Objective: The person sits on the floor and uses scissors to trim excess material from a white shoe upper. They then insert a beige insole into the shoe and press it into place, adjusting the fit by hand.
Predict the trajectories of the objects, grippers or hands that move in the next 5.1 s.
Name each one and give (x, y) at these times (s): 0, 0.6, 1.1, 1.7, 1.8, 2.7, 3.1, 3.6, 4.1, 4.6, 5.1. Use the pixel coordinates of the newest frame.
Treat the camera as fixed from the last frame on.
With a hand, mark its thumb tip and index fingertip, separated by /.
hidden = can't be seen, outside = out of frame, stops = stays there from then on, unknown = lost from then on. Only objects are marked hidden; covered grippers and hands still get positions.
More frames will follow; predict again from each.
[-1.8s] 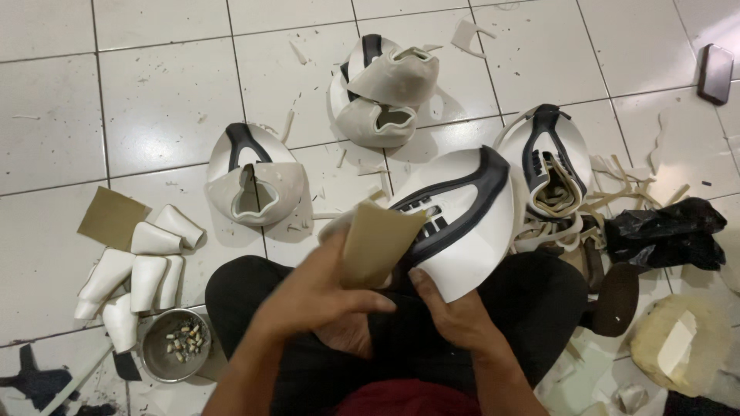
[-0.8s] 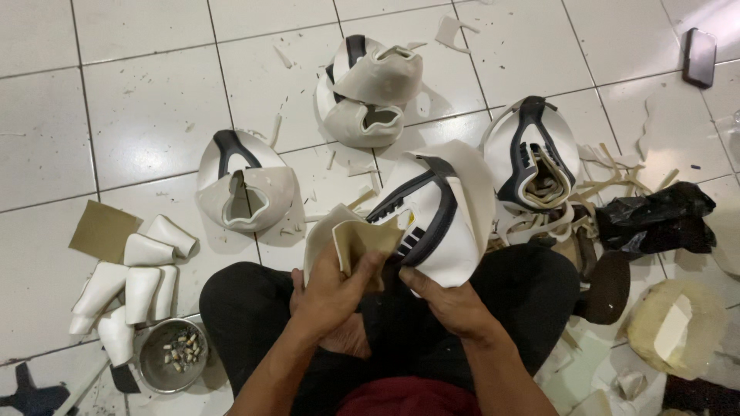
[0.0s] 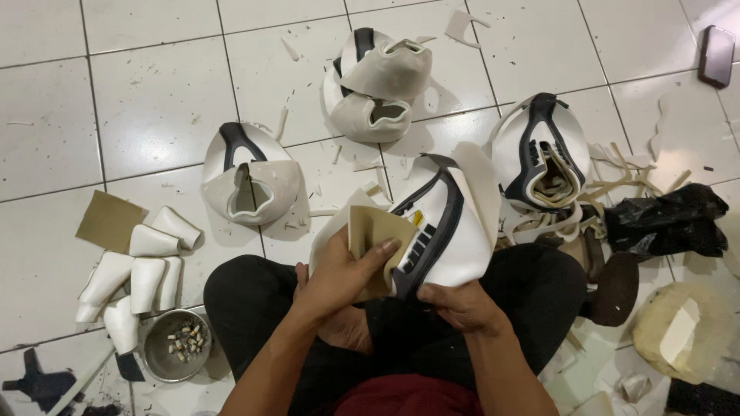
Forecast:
white and navy shoe upper with beige lining: (421, 231) (425, 237) (421, 240) (426, 238) (426, 237) (415, 229) (405, 230) (405, 254) (407, 266) (407, 268) (401, 247)
left hand: (396, 250)/(386, 245) (407, 254)/(398, 244) (400, 259)/(388, 255) (397, 262)/(381, 259) (396, 260)/(382, 258) (377, 239)/(375, 234) (391, 288)/(378, 255) (362, 251)/(364, 243) (386, 257)/(393, 247) (372, 263)/(361, 238) (377, 271)/(368, 257)
right hand: (415, 291)/(409, 250) (416, 300)/(407, 266) (416, 300)/(405, 270) (438, 306)/(433, 256) (433, 300)/(432, 252) (473, 285)/(445, 251) (425, 264)/(413, 253) (447, 258)/(433, 244) (421, 294)/(412, 257) (413, 296)/(404, 270) (420, 277)/(414, 244)

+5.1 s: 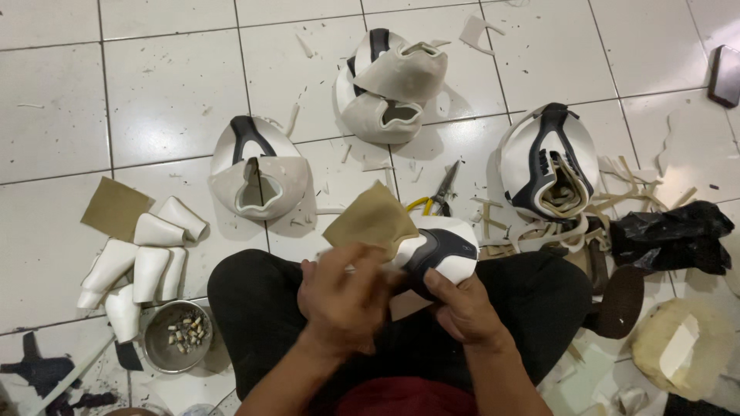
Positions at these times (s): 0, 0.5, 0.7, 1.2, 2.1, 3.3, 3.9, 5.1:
white and navy shoe upper with beige lining: (414, 248) (418, 255) (419, 260) (418, 259) (423, 263) (417, 259) (417, 241) (420, 251)
left hand: (391, 272)/(383, 257) (415, 284)/(396, 247) (414, 286)/(400, 254) (408, 282)/(403, 255) (402, 277)/(391, 260) (404, 288)/(390, 264) (404, 283)/(396, 278) (396, 283)/(388, 252)
right hand: (430, 280)/(425, 247) (426, 282)/(422, 259) (427, 284)/(422, 264) (424, 283)/(424, 256) (437, 275)/(430, 252) (413, 265)/(419, 245) (443, 238)/(422, 233) (448, 248)/(441, 230)

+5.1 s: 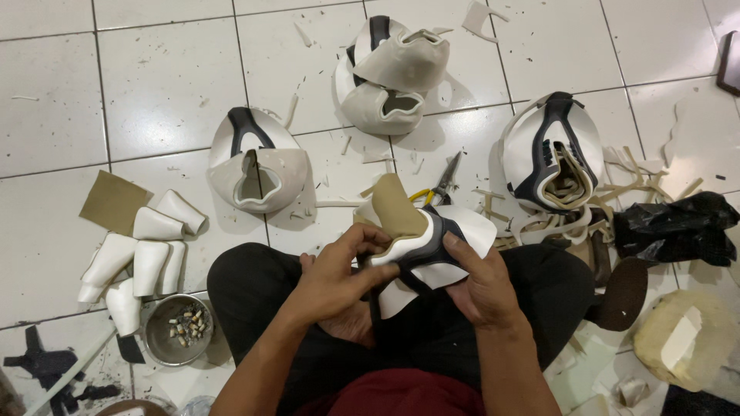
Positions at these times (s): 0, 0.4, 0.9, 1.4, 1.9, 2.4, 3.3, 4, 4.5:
white and navy shoe upper with beige lining: (421, 245) (426, 233) (425, 238) (417, 231) (417, 230) (437, 231) (432, 223) (432, 226) (437, 231)
left hand: (396, 278)/(388, 246) (382, 250)/(356, 201) (399, 263)/(375, 231) (402, 269)/(399, 248) (405, 279)/(401, 262) (395, 272)/(397, 258) (396, 257)/(360, 189) (395, 262)/(374, 247) (391, 256)/(366, 224)
right hand: (450, 241)/(442, 223) (436, 248)/(429, 219) (421, 277)/(419, 238) (425, 266)/(430, 226) (452, 258)/(430, 232) (452, 258)/(450, 223) (436, 259)/(440, 216) (436, 260)/(437, 222) (430, 270)/(431, 232)

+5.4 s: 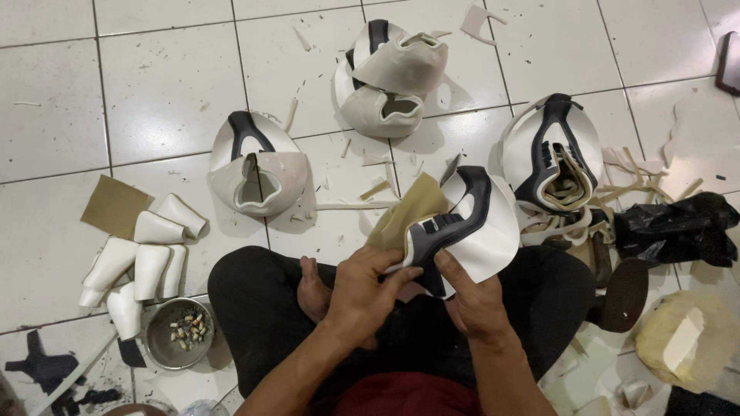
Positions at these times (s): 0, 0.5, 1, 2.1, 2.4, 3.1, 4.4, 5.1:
white and navy shoe upper with beige lining: (446, 231) (449, 233) (448, 229) (445, 227) (443, 231) (439, 236) (403, 227) (425, 223)
left hand: (417, 277)/(418, 262) (409, 282)/(402, 283) (421, 270)/(418, 257) (413, 271)/(406, 256) (397, 263)/(394, 261) (400, 278)/(397, 275) (388, 262)/(389, 260) (389, 266)/(390, 238)
right hand: (441, 260)/(452, 225) (466, 261)/(465, 220) (453, 259)/(455, 219) (445, 276)/(453, 228) (454, 311)/(455, 258) (446, 282)/(457, 237) (425, 274)/(425, 242) (455, 259)/(463, 226)

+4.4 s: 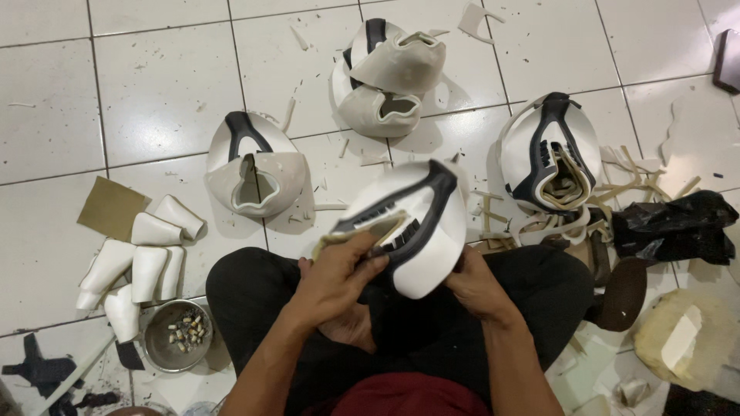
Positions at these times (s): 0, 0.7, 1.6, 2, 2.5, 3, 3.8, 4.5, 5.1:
white and navy shoe upper with beige lining: (402, 228) (424, 224) (441, 226) (443, 224) (439, 232) (439, 233) (429, 227) (416, 222) (416, 226)
left hand: (387, 263)/(388, 261) (388, 268)/(389, 240) (400, 264)/(394, 253) (399, 258)/(409, 239) (416, 269)/(415, 251) (421, 269)/(413, 256) (412, 256)/(408, 247) (393, 246)/(394, 241) (408, 253)/(408, 247)
right hand: (424, 275)/(424, 243) (454, 260)/(463, 226) (464, 261)/(476, 228) (460, 261)/(467, 234) (448, 266)/(453, 242) (449, 263)/(451, 245) (446, 276)/(446, 248) (442, 280)/(434, 255) (431, 292)/(437, 241)

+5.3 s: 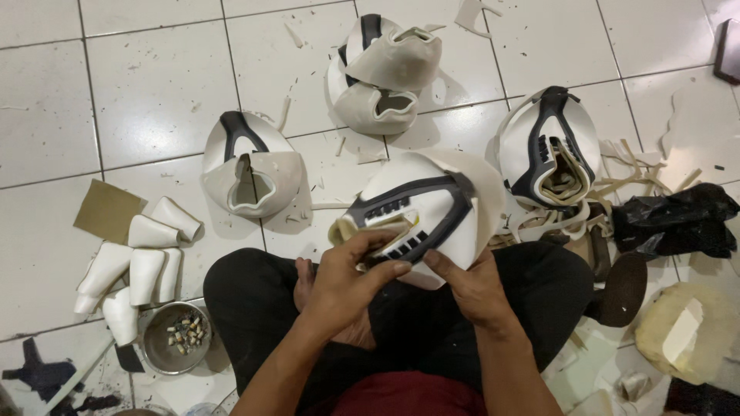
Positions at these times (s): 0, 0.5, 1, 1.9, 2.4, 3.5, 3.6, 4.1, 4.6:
white and navy shoe upper with beige lining: (419, 220) (432, 220) (432, 223) (443, 239) (455, 266) (458, 249) (449, 248) (430, 222) (394, 220)
left hand: (410, 269)/(399, 239) (398, 255)/(397, 247) (399, 249)/(402, 243) (414, 294)/(407, 261) (406, 290)/(402, 289) (433, 306)/(415, 306) (451, 299)/(432, 288) (413, 282)/(400, 246) (321, 243)/(357, 236)
right hand: (433, 270)/(443, 232) (434, 267)/(446, 230) (433, 271)/(442, 240) (444, 274)/(452, 244) (451, 301)/(457, 269) (509, 271)/(477, 249) (454, 295)/(445, 256) (441, 255)/(437, 231) (443, 248)/(430, 224)

